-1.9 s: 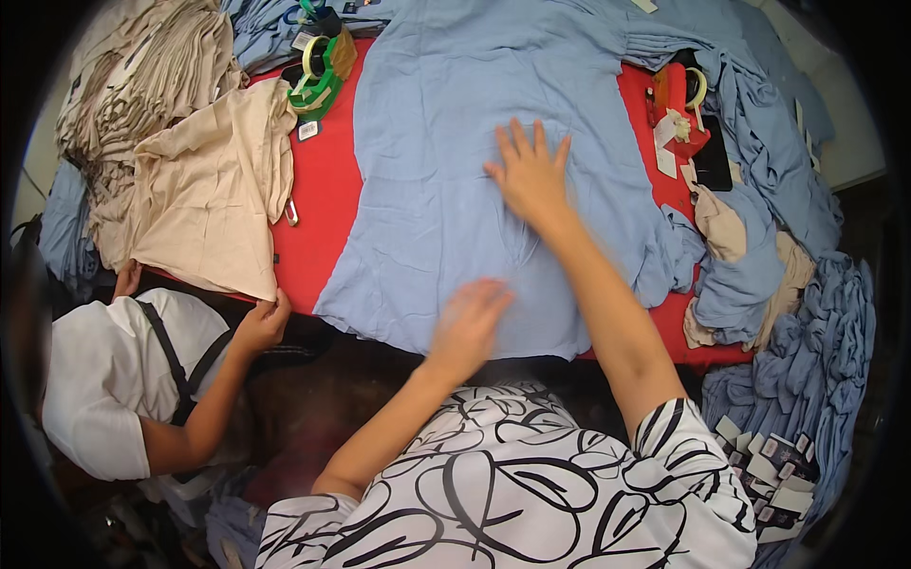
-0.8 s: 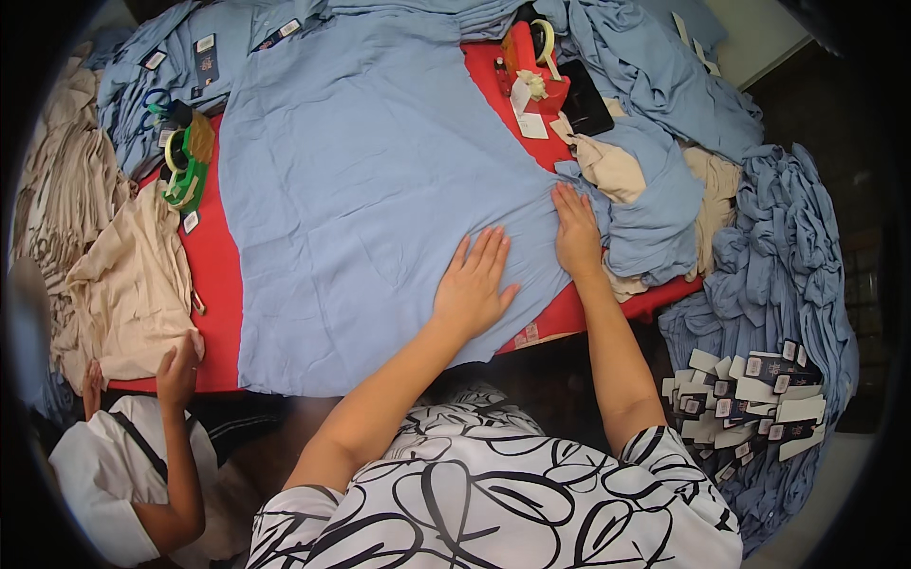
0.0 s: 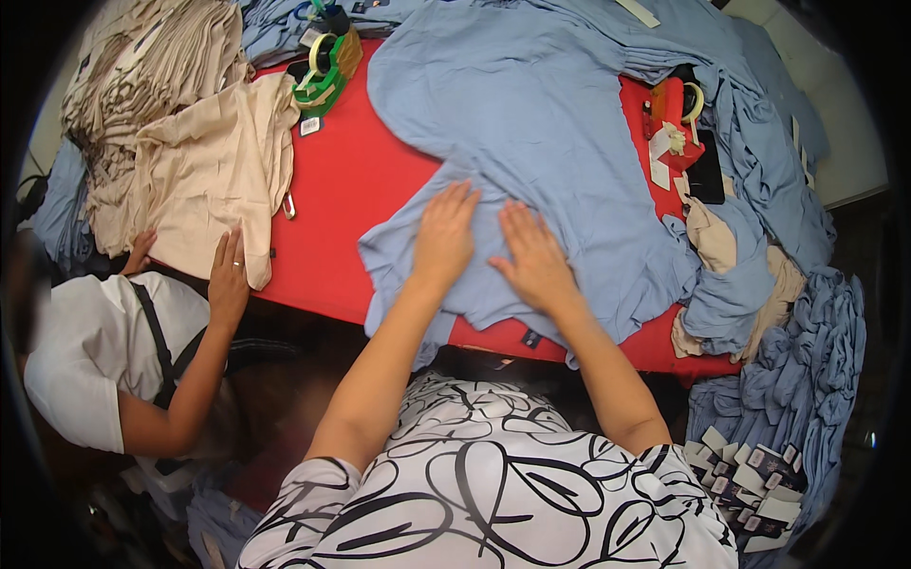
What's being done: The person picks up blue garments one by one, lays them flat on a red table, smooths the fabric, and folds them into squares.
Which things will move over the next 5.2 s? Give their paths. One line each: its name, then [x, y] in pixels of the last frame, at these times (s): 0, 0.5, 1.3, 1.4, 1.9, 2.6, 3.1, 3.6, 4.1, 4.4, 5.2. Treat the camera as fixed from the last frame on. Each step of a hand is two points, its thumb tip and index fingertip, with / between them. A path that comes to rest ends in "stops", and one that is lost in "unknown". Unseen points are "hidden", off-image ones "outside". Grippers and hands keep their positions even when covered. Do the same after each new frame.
light blue short-sleeved buttoned garment: [520, 178] [536, 185] [541, 199] [531, 204] [531, 221] [530, 163] [531, 163] [541, 177] [785, 107] [841, 165] [787, 179]
left hand: [462, 222]/[473, 191] [451, 206]/[468, 166] [477, 274]/[483, 236] [466, 270]/[460, 228] [378, 358]/[372, 343] [395, 216]/[373, 197] [384, 222]/[363, 213] [327, 188]/[324, 198] unknown
right hand: [493, 260]/[505, 212] [476, 215]/[481, 185] [581, 303]/[607, 271] [596, 305]/[619, 275] [657, 358]/[652, 354] [620, 269]/[611, 265] [654, 239]/[662, 242] [693, 262]/[693, 263] unknown

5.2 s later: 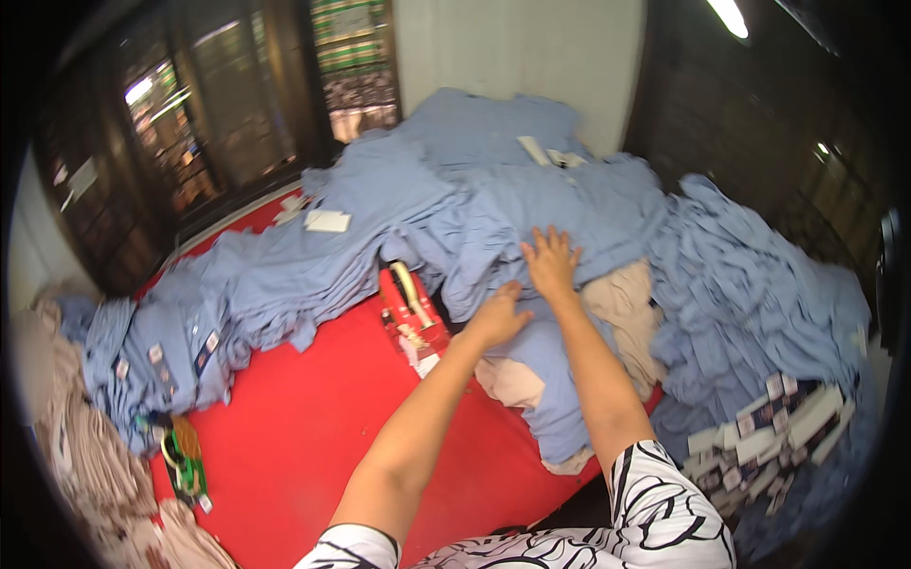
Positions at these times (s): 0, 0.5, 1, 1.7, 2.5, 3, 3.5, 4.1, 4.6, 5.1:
light blue long-sleeved buttoned garment: [164, 356] [164, 356] [164, 360] [304, 517] outside outside outside [393, 521] [387, 516] [370, 519]
left hand: [529, 316]/[515, 285] [351, 351]/[350, 338] [196, 381]/[189, 379] [247, 442]/[242, 418] outside outside [264, 552]/[255, 544] [322, 489]/[300, 474] [311, 458]/[300, 451] [314, 456]/[307, 452]
right hand: [525, 249]/[535, 231] [446, 459]/[443, 438] [446, 477]/[440, 463] [378, 487]/[362, 452] outside/[608, 559] [616, 556]/[600, 558] [486, 413]/[495, 394] [401, 434]/[397, 411] [361, 414]/[349, 401] [368, 473]/[364, 467]

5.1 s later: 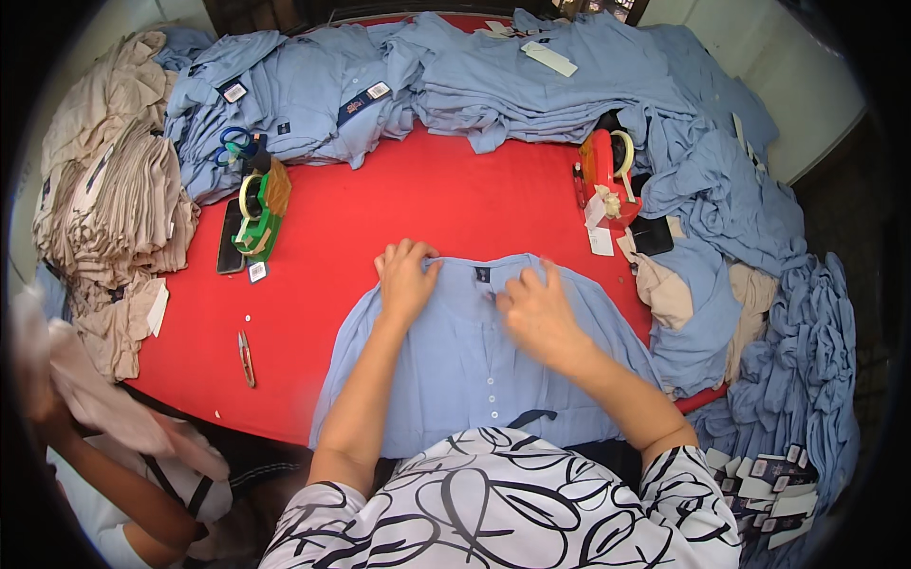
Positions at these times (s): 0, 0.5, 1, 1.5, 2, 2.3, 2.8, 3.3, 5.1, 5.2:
dark thread snips: [578, 185] [578, 185] [578, 185] [578, 185] [578, 185] [578, 185] [578, 185] [578, 185] [503, 332] [502, 333]
left hand: [439, 262]/[433, 255] [478, 264]/[472, 261] [408, 254]/[405, 251] [409, 254]/[408, 253] [418, 254]/[411, 252] [435, 287]/[429, 275] [470, 331]/[468, 319] [491, 355]/[480, 328] [479, 322]/[475, 312] [479, 322]/[476, 314]
right hand: [508, 306]/[507, 298] [489, 265]/[493, 253] [562, 241]/[561, 245] [550, 246]/[553, 247] [545, 245]/[545, 247] [511, 300]/[520, 279] [510, 316]/[512, 305] [500, 314]/[504, 311] [499, 339]/[502, 314] [499, 339]/[502, 315]

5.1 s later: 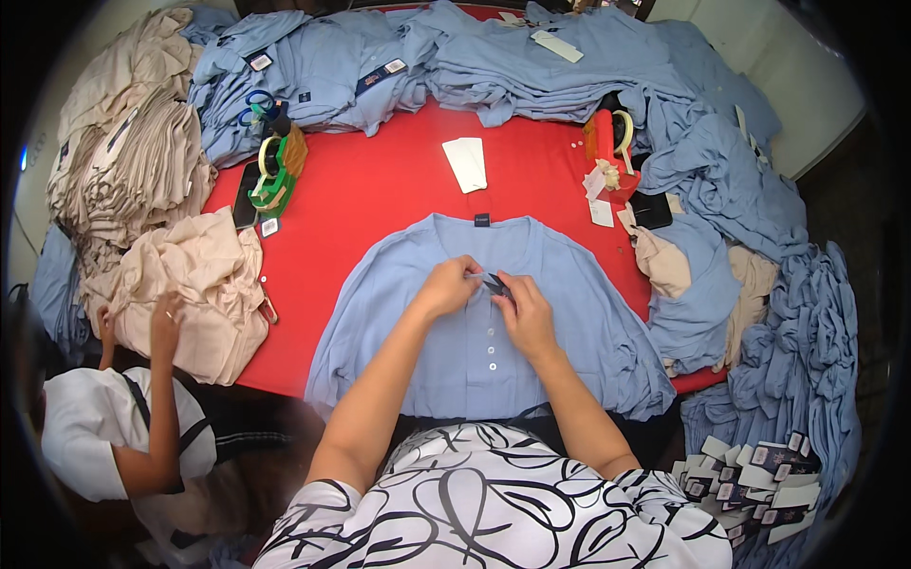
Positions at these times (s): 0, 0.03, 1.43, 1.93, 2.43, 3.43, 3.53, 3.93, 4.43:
light blue long-sleeved buttoned garment: [488, 324] [488, 325] [485, 321] [486, 323] [491, 325] [472, 325] [469, 327] [468, 326] [483, 325]
dark thread snips: [500, 286] [499, 287] [496, 271] [497, 263] [540, 227] [436, 216] [508, 175] [553, 167] [553, 167]
left hand: [478, 283]/[474, 275] [478, 283]/[475, 276] [496, 343]/[492, 304] [497, 344]/[496, 303] [486, 334]/[480, 296] [316, 359]/[304, 349] [317, 356]/[302, 343] [476, 384]/[478, 363] [506, 411]/[514, 373]
right hand: [496, 297]/[500, 272] [496, 298]/[500, 273] [496, 278]/[501, 270] [489, 277]/[496, 266] [527, 240]/[531, 228] [448, 222]/[442, 203] [509, 190]/[512, 168] [504, 270]/[505, 261] [489, 274]/[494, 271]

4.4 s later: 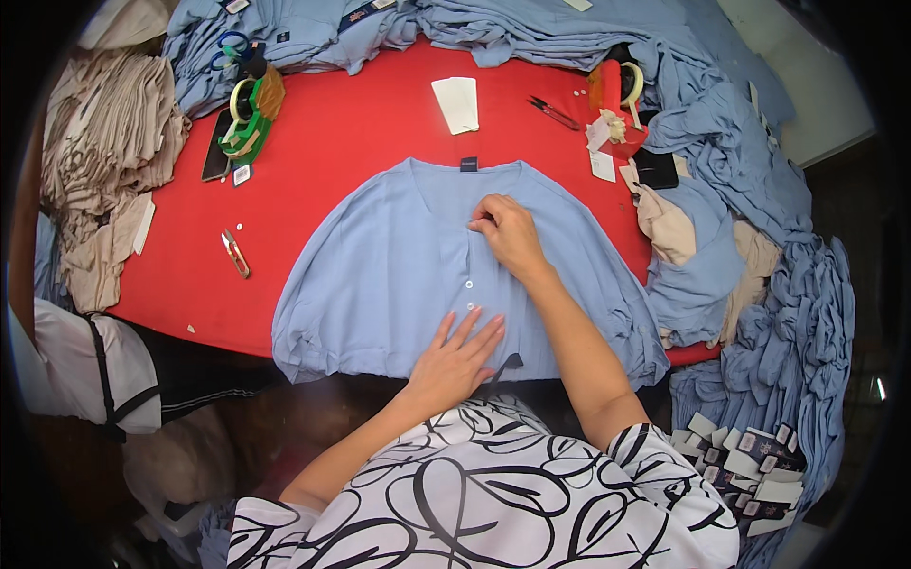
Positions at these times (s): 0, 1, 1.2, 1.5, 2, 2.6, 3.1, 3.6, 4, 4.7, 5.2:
light blue long-sleeved buttoned garment: [467, 277] [487, 269] [479, 268] [482, 274] [480, 288] [418, 273] [420, 273] [421, 268] [408, 250] [456, 257] [461, 255]
left hand: [490, 373]/[499, 331] [545, 210]/[536, 157] [549, 260]/[551, 202] [563, 329]/[566, 255] [563, 300]/[557, 281] [384, 254]/[388, 248] [405, 327]/[401, 298] [323, 257]/[333, 227] [319, 192]/[312, 170] [411, 191]/[428, 167] [424, 206]/[435, 182]
right hand: [474, 222]/[481, 218] [569, 204]/[575, 175] [608, 231]/[605, 211] [616, 273]/[612, 249] [593, 301]/[601, 277] [489, 238]/[480, 213] [501, 261]/[497, 231] [376, 264]/[377, 223] [416, 191]/[428, 147] [447, 214]/[456, 183] [478, 296]/[480, 270]

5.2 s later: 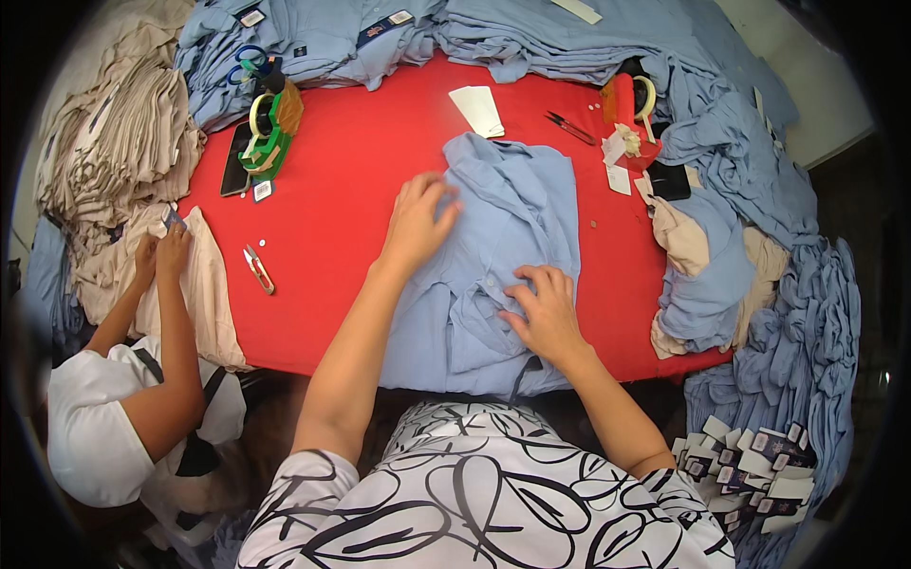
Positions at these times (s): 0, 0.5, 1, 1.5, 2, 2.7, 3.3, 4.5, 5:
light blue long-sleeved buttoned garment: [491, 270] [495, 281] [478, 284] [472, 275] [471, 279] [487, 242] [485, 247] [495, 267] [483, 264]
left hand: [454, 223]/[465, 199] [427, 291]/[424, 266] [250, 212]/[253, 200] [439, 282]/[427, 239] [309, 209]/[315, 215] [331, 135]/[310, 114] [491, 356]/[500, 344] [431, 381]/[427, 376] [332, 317]/[329, 305]
right hand: [508, 310]/[509, 285] [505, 272]/[507, 260] [542, 268]/[550, 250] [651, 233]/[661, 227] [634, 251]/[634, 252] [648, 195]/[663, 176] [540, 271]/[524, 247] [582, 347]/[583, 342] [585, 231]/[589, 224]

